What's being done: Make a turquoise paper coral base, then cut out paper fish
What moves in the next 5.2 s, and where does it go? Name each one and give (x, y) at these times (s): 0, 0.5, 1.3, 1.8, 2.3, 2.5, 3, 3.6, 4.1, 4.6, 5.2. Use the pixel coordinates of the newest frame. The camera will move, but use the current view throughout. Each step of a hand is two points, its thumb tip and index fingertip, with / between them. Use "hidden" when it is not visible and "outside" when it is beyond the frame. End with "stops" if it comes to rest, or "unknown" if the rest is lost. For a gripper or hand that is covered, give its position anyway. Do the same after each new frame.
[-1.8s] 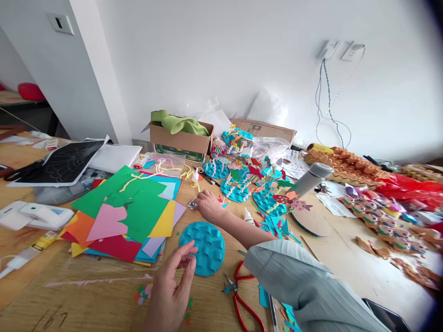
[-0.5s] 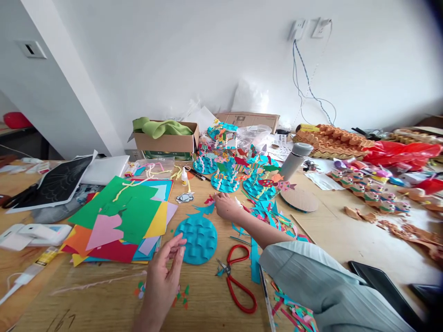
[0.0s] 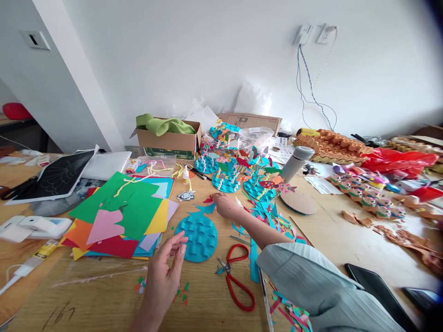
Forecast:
long turquoise paper strip: (254, 261) (254, 261) (254, 261) (254, 261) (254, 261) (254, 261) (254, 261) (257, 260) (255, 256) (281, 323) (237, 320)
red and turquoise paper scraps: (208, 205) (205, 206) (206, 203) (209, 204) (243, 205) (266, 222) (267, 229) stops
left hand: (183, 247)/(184, 235) (184, 246)/(186, 235) (184, 246)/(186, 236) (184, 247)/(187, 234) (187, 249)/(186, 235) (188, 249)/(187, 235) (186, 247)/(185, 234) (188, 248)/(187, 234) (189, 250)/(187, 235) (213, 268)/(211, 260) (237, 304)/(239, 304)
right hand: (220, 205)/(211, 200) (201, 212)/(205, 200) (207, 208)/(211, 200) (205, 205)/(207, 201) (244, 212)/(247, 211) (266, 233)/(267, 230) (265, 219)/(262, 221) (250, 252)/(258, 251) (254, 252)/(257, 257) (266, 286)/(270, 285) (244, 300)/(243, 302)

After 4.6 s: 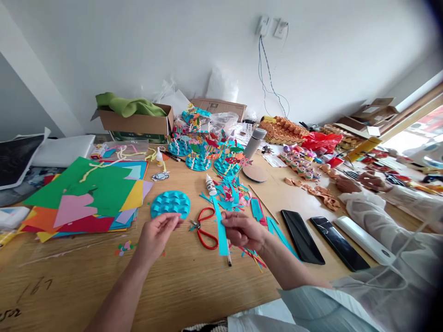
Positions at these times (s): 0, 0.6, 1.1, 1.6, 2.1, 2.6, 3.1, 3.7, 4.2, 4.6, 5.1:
red-handled scissors: (204, 228) (204, 228) (204, 223) (211, 238) (219, 238) (231, 270) (231, 269) (229, 269) (229, 272) (229, 277) (196, 252)
long turquoise paper strip: (221, 228) (194, 237) (176, 256) (181, 255) (197, 262) (185, 267) (185, 269) (187, 270) (194, 267) (192, 270) (183, 262)
left hand: (182, 217)/(183, 217) (199, 235)/(202, 238) (179, 236)/(178, 240) (183, 235)/(182, 242) (194, 242)/(195, 252) (193, 244)/(189, 258) (194, 246)/(190, 261) (194, 248)/(191, 264) (199, 254)/(191, 269) (196, 256)/(189, 271) (175, 241)/(172, 244)
right hand: (221, 221)/(226, 224) (209, 240)/(209, 243) (214, 234)/(210, 235) (216, 240)/(216, 246) (225, 244)/(215, 246) (241, 255)/(206, 273) (240, 253)/(207, 272) (238, 253)/(205, 271) (234, 260)/(207, 277) (231, 260)/(210, 281) (202, 258)/(199, 242)

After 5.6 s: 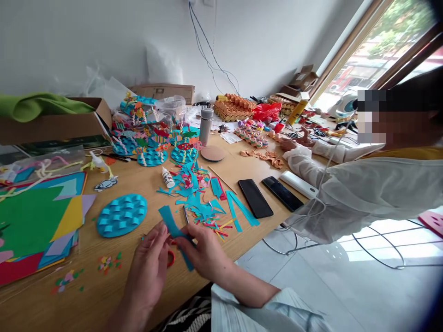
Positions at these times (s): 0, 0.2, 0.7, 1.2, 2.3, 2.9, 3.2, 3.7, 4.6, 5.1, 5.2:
long turquoise paper strip: (176, 236) (227, 199) (240, 202) stops
bunch of thin multicolored paper strips: (213, 226) (213, 226) (213, 226) (213, 226) (213, 226) (217, 230) (216, 232) (213, 230) (216, 236) stops
left hand: (167, 228)/(168, 222) (166, 230)/(169, 222) (164, 236)/(163, 230) (143, 256)/(142, 246) (195, 211)/(205, 206) (210, 245)/(222, 237) (211, 245)/(222, 237) (215, 251)/(219, 239) (220, 258)/(224, 246) stops
right hand: (180, 236)/(181, 243) (229, 212)/(229, 218) (242, 209)/(240, 207) (225, 227)/(222, 225) (236, 220)/(224, 216) (234, 236)/(227, 236) (234, 239)/(226, 240) (224, 238)/(223, 246) (237, 240)/(227, 237) (238, 245)/(230, 245) (238, 245)/(229, 246)

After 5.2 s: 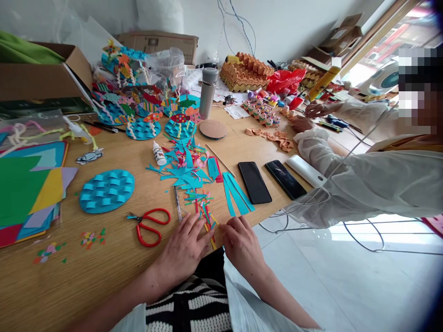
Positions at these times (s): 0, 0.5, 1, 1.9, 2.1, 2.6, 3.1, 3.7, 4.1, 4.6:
left hand: (209, 243)/(215, 229) (209, 243)/(216, 228) (209, 242)/(217, 227) (209, 243)/(214, 228) (209, 243)/(215, 228) (199, 226)/(201, 212) (201, 232)/(204, 219) (203, 232)/(206, 219) (175, 218)/(185, 207) (174, 220)/(186, 210)
right hand: (228, 230)/(219, 230) (219, 211)/(209, 203) (218, 211)/(207, 208) (218, 202)/(215, 206) (220, 205)/(221, 211) (216, 206)/(206, 203) (205, 200)/(198, 200) (210, 201)/(199, 197) (206, 211)/(192, 208) (208, 239)/(214, 204)

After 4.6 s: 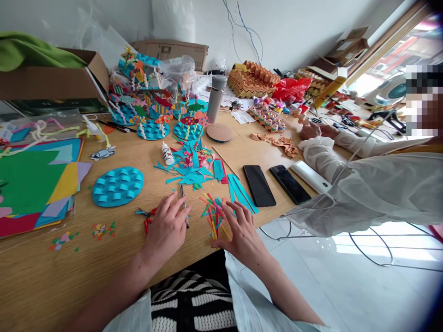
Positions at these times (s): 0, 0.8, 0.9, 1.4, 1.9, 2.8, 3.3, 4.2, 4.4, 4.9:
round turquoise paper base: (118, 187) (118, 187) (118, 187) (118, 187) (119, 187) (137, 163) (141, 152) stops
bunch of thin multicolored paper strips: (215, 217) (214, 209) (212, 210) (204, 209) stops
cluster of pastel paper dots: (63, 242) (63, 242) (63, 242) (63, 242) (63, 242) (63, 242) (63, 242) (57, 242) (50, 248) (32, 268)
left hand: (181, 216)/(192, 208) (141, 239)/(155, 223) (126, 248)/(140, 230) (85, 230)/(100, 216) (101, 216)/(119, 205) (128, 186)/(135, 183) (135, 172)/(140, 170) (53, 272)/(61, 247) (83, 252)/(82, 229) (42, 297)/(49, 265)
right hand: (213, 237)/(220, 204) (210, 219)/(217, 202) (207, 217)/(213, 201) (150, 200)/(145, 199) (149, 197)/(141, 198) (163, 157)/(167, 149) (165, 153)/(169, 150) (135, 252)/(121, 243) (134, 254)/(117, 249) (134, 250)/(119, 245)

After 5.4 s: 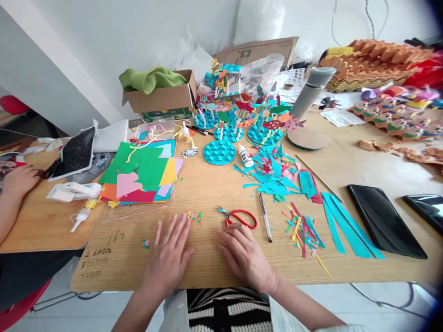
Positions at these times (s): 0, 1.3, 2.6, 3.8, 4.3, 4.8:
cluster of orange and green paper dots: (193, 216) (181, 223) hidden (166, 239) stops
left hand: (188, 246)/(190, 222) (149, 259)/(152, 231) (182, 256)/(179, 228) (177, 258)/(177, 232) (176, 258)/(174, 231) (145, 209)/(148, 191)
right hand: (223, 245)/(214, 234) (224, 241)/(218, 238) (223, 241)/(217, 243) (229, 257)/(221, 258) (229, 257)/(220, 258) (238, 237)/(232, 242)

